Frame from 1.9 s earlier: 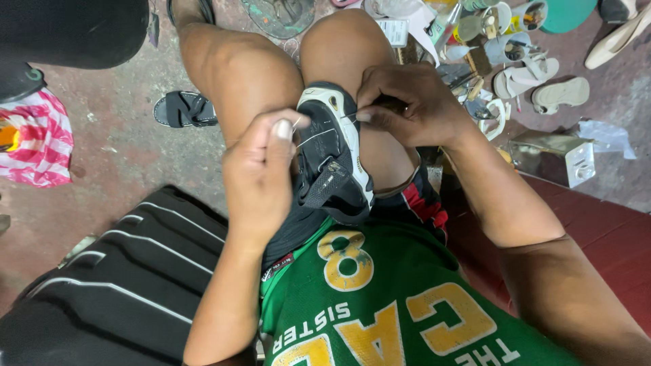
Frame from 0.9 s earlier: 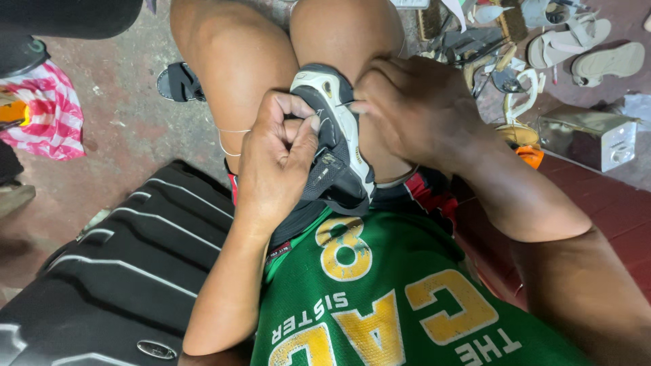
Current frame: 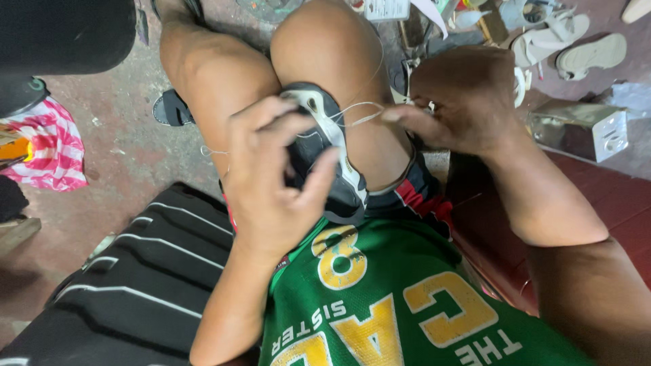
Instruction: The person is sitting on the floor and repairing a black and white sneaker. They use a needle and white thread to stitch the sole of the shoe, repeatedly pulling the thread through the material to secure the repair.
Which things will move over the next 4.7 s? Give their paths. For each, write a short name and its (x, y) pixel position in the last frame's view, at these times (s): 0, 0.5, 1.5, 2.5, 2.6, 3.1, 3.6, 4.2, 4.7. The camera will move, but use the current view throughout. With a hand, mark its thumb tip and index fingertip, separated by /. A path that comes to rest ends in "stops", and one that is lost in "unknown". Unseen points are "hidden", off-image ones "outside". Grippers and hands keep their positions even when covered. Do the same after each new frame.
black and white shoe: (325, 153) (340, 151) (343, 154) (326, 150) (323, 149) (326, 151) stops
wooden-handled stitching awl: (419, 106) (384, 112) hidden (348, 118) (347, 117) (404, 119) (365, 107) (351, 73) (357, 52)
white thread: (356, 112) (346, 123) (234, 148) (243, 142) (242, 140) (291, 133) (292, 132) (261, 118) (255, 115)
left hand: (327, 152)/(301, 129) (303, 117)/(293, 81) (363, 150)/(310, 44) (167, 150)/(157, 196) (166, 138)/(159, 182) (315, 137)/(279, 127) (240, 130)/(258, 142) (318, 133)/(273, 159) (294, 130)/(263, 161)
right hand: (391, 117)/(432, 103) (352, 137)/(359, 96) (529, 30)/(523, 28) (316, 146)/(319, 105) (313, 145)/(317, 103) (359, 159)/(368, 54) (338, 165)/(346, 92) (337, 94)/(344, 113) (346, 71)/(349, 99)

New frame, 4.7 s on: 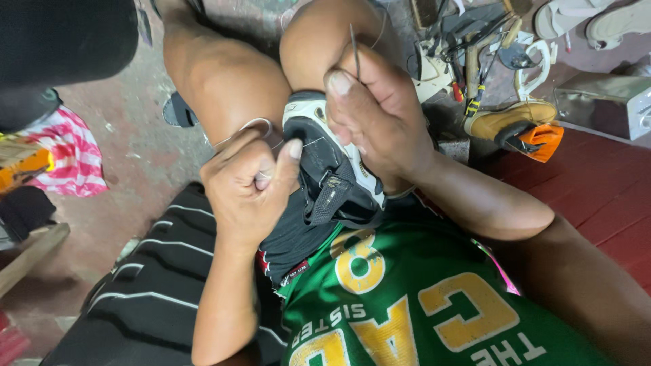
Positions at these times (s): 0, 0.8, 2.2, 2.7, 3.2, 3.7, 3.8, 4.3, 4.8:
black and white shoe: (331, 161) (341, 163) (353, 177) (357, 180) (349, 182) (339, 182) (340, 185) (353, 159) (351, 167)
wooden-handled stitching awl: (356, 59) (414, 102) (385, 157) (419, 149) (410, 145) (390, 140) (394, 134) (417, 114) (378, 133)
white thread: (254, 124) (270, 135) (226, 144) (226, 144) (226, 144) (226, 144) (226, 144) (313, 157) (258, 153)
left hand: (294, 143)/(262, 177) (235, 132)/(191, 119) (370, 179)/(324, 156) (345, 170)/(333, 150) (341, 152)/(329, 140) (331, 142)/(319, 135) (326, 150)/(312, 132) (252, 186)/(261, 192) (323, 144)/(330, 133)
right hand: (345, 81)/(350, 109) (428, 56)/(394, 79) (423, 177)/(391, 155) (400, 151)/(395, 146) (375, 154)/(409, 149) (360, 150)/(388, 140) (368, 143)/(397, 134) (405, 122)/(412, 114) (382, 141)/(391, 129)

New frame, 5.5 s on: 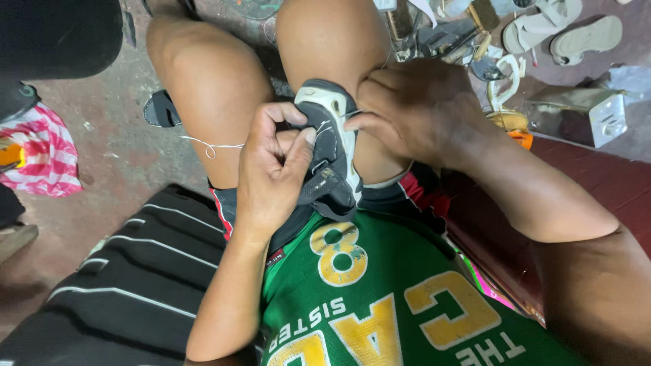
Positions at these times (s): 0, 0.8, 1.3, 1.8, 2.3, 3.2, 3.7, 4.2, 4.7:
black and white shoe: (330, 148) (342, 148) (354, 140) (349, 145) (345, 145) (333, 143) (315, 150) (314, 148) (326, 147)
wooden-handled stitching awl: (354, 114) (429, 114) (396, 109) (385, 123) (375, 117) (357, 108) (360, 111) (358, 115) (407, 123)
white thread: (219, 145) (371, 119) (358, 112) hidden hidden (320, 123) (299, 133) (229, 136) (301, 135)
left hand: (310, 134)/(298, 122) (366, 155)/(351, 123) (337, 119)/(335, 76) (383, 142)/(353, 46) (376, 152)/(327, 52) (316, 143)/(304, 134) (280, 142)/(255, 155) (131, 139)/(116, 157) (318, 135)/(293, 136)
right hand: (345, 128)/(375, 105) (402, 128)/(444, 114) (366, 141)/(383, 114) (362, 132)/(363, 116) unknown

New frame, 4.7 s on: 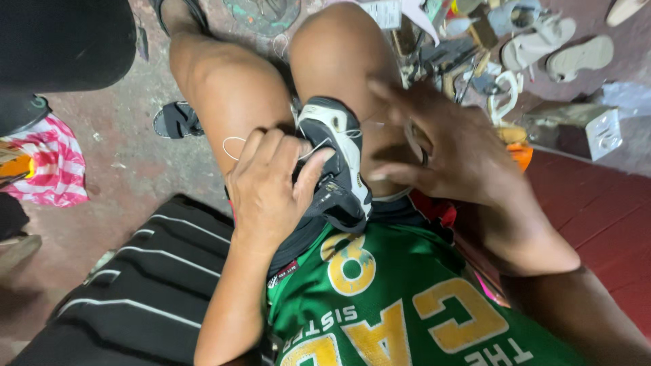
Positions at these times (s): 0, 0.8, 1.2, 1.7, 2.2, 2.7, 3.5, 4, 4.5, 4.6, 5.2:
black and white shoe: (336, 163) (337, 155) (342, 160) (348, 154) (358, 163) (359, 174) (362, 166) (362, 163) (370, 162) (371, 163) (365, 163)
wooden-handled stitching awl: (415, 140) (420, 109) (349, 100) (367, 83) (421, 103) (372, 164) (383, 145) (379, 140) (426, 124) (425, 123) (413, 129)
white thread: (310, 150) (345, 127) (227, 131) (276, 122) (376, 107) (379, 88) stops
left hand: (327, 150)/(303, 152) (317, 146)/(295, 133) (318, 147)/(294, 149) (247, 123)/(241, 113) (327, 138)/(328, 93) (331, 164)/(337, 119) (343, 151)/(348, 114) (345, 144)/(352, 105) (353, 148)/(356, 108) stops
right hand: (364, 177)/(363, 77) (378, 115)/(387, 109) (334, 116)/(348, 132) (352, 99)/(358, 117) (412, 94)/(398, 104) (404, 168)/(379, 156) (429, 182)/(388, 155) (411, 147)/(390, 138) (406, 141)/(405, 137) (402, 144)/(407, 138) (386, 149)/(414, 135)

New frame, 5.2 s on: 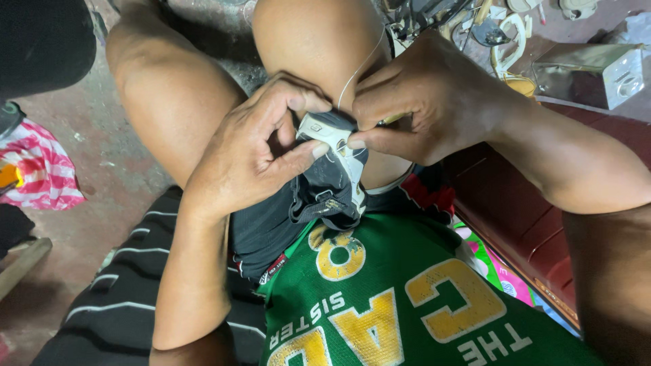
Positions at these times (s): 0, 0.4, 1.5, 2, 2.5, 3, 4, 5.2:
black and white shoe: (330, 170) (318, 175) (322, 149) (319, 150) (320, 149) (324, 147) (329, 150) (328, 155)
wooden-handled stitching awl: (387, 121) (381, 110) (397, 106) (346, 121) (349, 116) (453, 68) (393, 98) (438, 107)
white thread: (358, 71) (358, 71) (319, 130) (325, 125) (327, 125) (376, 92) (353, 95) (361, 127)
left hand: (322, 151)/(321, 108) (309, 147)/(311, 98) (288, 130)/(297, 132) (312, 138)/(306, 132) (315, 140)/(299, 135) (282, 145)/(258, 132) (334, 129)/(321, 124) (307, 144)/(303, 97)
right hand: (358, 147)/(388, 128) (350, 138)/(372, 121) (367, 122)/(376, 109) (350, 127)/(365, 118) (347, 131)/(369, 103) (406, 84)/(455, 76) (362, 116)/(425, 101) (410, 130)/(416, 132)

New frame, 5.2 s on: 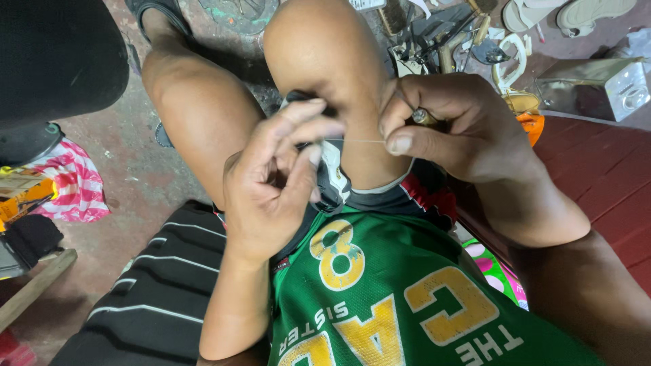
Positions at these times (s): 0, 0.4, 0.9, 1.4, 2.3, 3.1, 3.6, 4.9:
black and white shoe: (323, 163) (317, 150) (314, 151) (319, 156) (329, 161) (328, 158) (321, 160) (317, 158)
wooden-handled stitching awl: (421, 117) (431, 69) (369, 130) (377, 123) (363, 157) (375, 150) (383, 145) (352, 131)
white thread: (358, 140) (337, 89) (339, 149) (333, 152) (346, 160) (349, 161) (334, 153) (237, 142)
left hand: (303, 152)/(299, 111) (281, 154)/(276, 129) (299, 162)/(299, 144) (323, 155)/(311, 152) (362, 179)/(333, 104) (369, 179)/(295, 85) (280, 168)/(261, 144) (198, 147)/(182, 154)
right hand: (397, 138)/(403, 140) (397, 90)/(410, 75) (347, 152)/(346, 154) (346, 143)/(344, 139) (348, 170)/(353, 158) (408, 137)/(396, 116) (348, 185)/(333, 125) (322, 159)/(313, 106)

